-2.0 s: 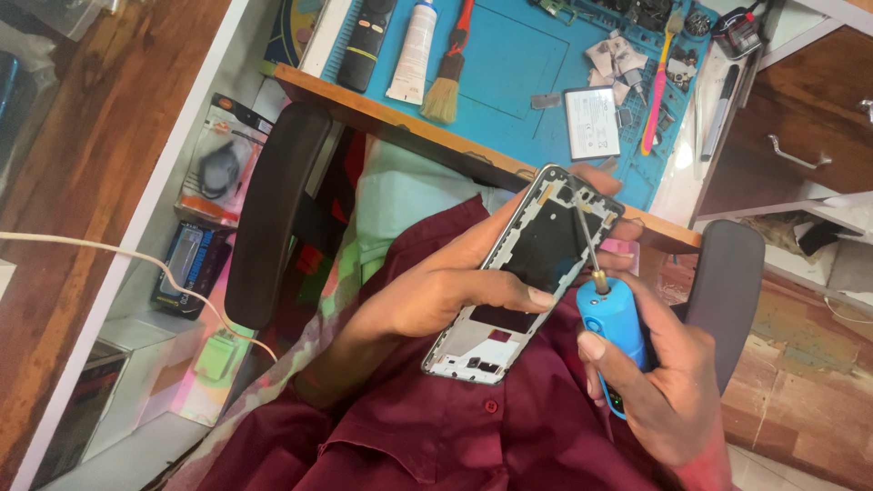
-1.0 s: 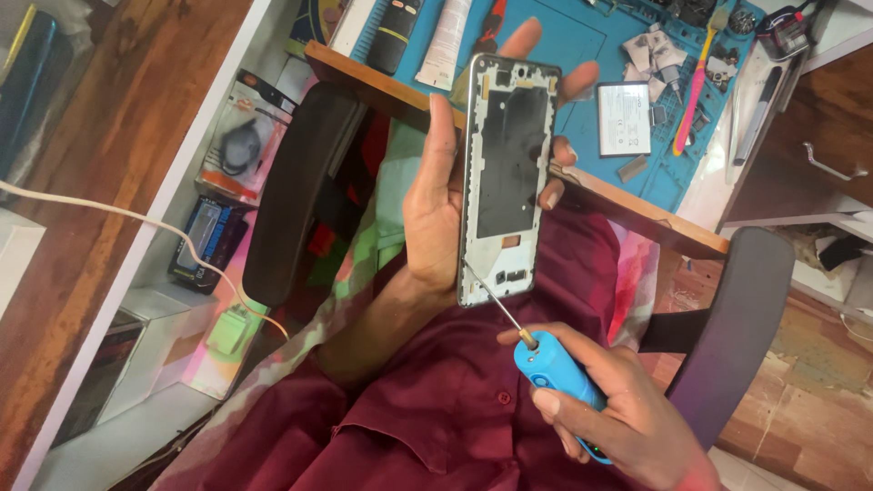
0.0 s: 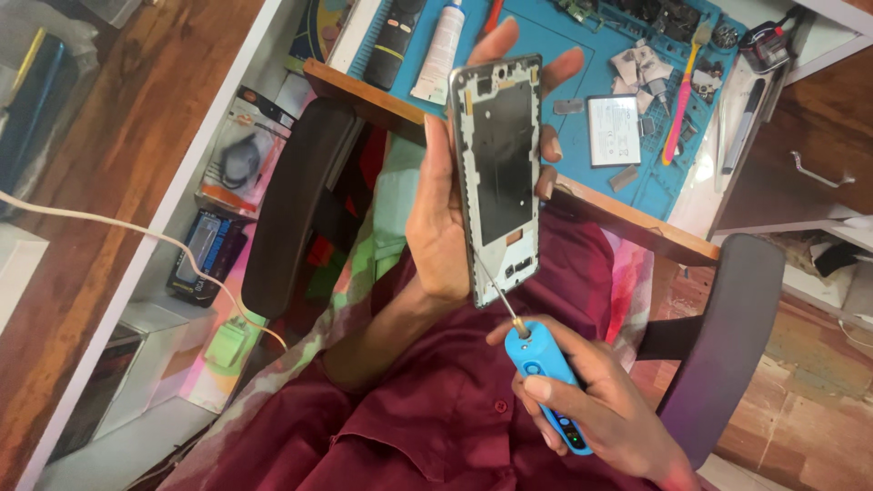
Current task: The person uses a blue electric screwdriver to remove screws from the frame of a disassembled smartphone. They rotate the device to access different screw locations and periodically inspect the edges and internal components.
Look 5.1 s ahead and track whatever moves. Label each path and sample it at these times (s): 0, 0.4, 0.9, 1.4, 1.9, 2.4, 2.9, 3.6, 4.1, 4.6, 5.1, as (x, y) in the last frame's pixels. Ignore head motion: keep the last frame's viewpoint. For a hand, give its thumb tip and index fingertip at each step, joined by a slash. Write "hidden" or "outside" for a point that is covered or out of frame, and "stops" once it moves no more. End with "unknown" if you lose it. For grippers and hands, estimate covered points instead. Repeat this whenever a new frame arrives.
disassembled smartphone frame: (499, 177) (530, 202) (550, 224) (536, 222) (471, 176) (468, 176) (475, 177) (487, 185) (501, 195) (476, 185) (464, 182)
blue electric screwdriver: (546, 378) (559, 369) (570, 351) (572, 347) (562, 388) (597, 374) (602, 365) (603, 353) (595, 345) (572, 367) (578, 384)
left hand: (415, 117)/(492, 58) (461, 136)/(547, 118) (487, 158)/(570, 145) (474, 150)/(555, 125) (400, 108)/(469, 62) (401, 100)/(466, 55) (408, 97)/(476, 55) (419, 102)/(496, 55) (432, 112)/(522, 55) (390, 126)/(461, 57) (370, 134)/(437, 65)
right hand: (528, 379)/(497, 341) (545, 370)/(515, 341) (560, 350)/(526, 321) (557, 342)/(526, 313) (534, 389)/(531, 385) (572, 380)/(554, 348) (581, 365)/(560, 338) (586, 349)/(562, 323) (585, 337)/(562, 309) (561, 358)/(539, 331) (564, 374)/(541, 348)

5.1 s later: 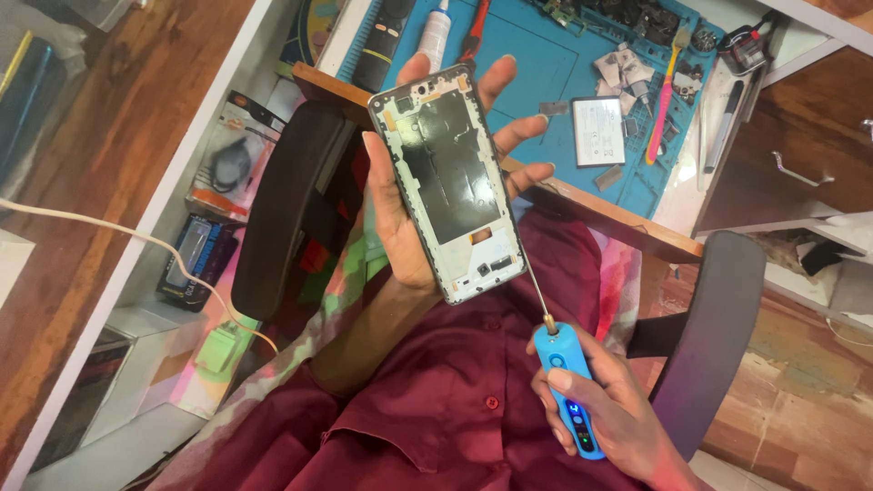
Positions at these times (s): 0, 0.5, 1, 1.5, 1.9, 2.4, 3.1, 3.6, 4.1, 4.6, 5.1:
disassembled smartphone frame: (449, 184) (430, 177) (429, 178) (427, 180) (421, 175) (421, 172) (420, 174) (424, 181) (441, 188) (478, 204) (487, 204)
blue electric screwdriver: (567, 383) (573, 392) (566, 379) (565, 375) (564, 372) (562, 367) (569, 374) (568, 373) (566, 363) (562, 334) (560, 317)
left hand: (354, 138)/(419, 70) (337, 155)/(392, 73) (336, 172)/(391, 91) (333, 170)/(389, 88) (326, 168)/(379, 88) (326, 164)/(383, 84) (321, 161)/(373, 82) (327, 155)/(373, 71) (349, 163)/(408, 90) (394, 174)/(461, 97) (417, 189)/(481, 97)
right hand: (554, 373)/(532, 349) (558, 379)/(533, 353) (550, 366)/(527, 345) (547, 364)/(527, 340) (546, 361)/(527, 338) (543, 355)/(528, 334) (543, 364)/(533, 326) (545, 363)/(535, 329) (537, 348)/(526, 312) (536, 319)/(533, 288) (532, 298)/(527, 269)

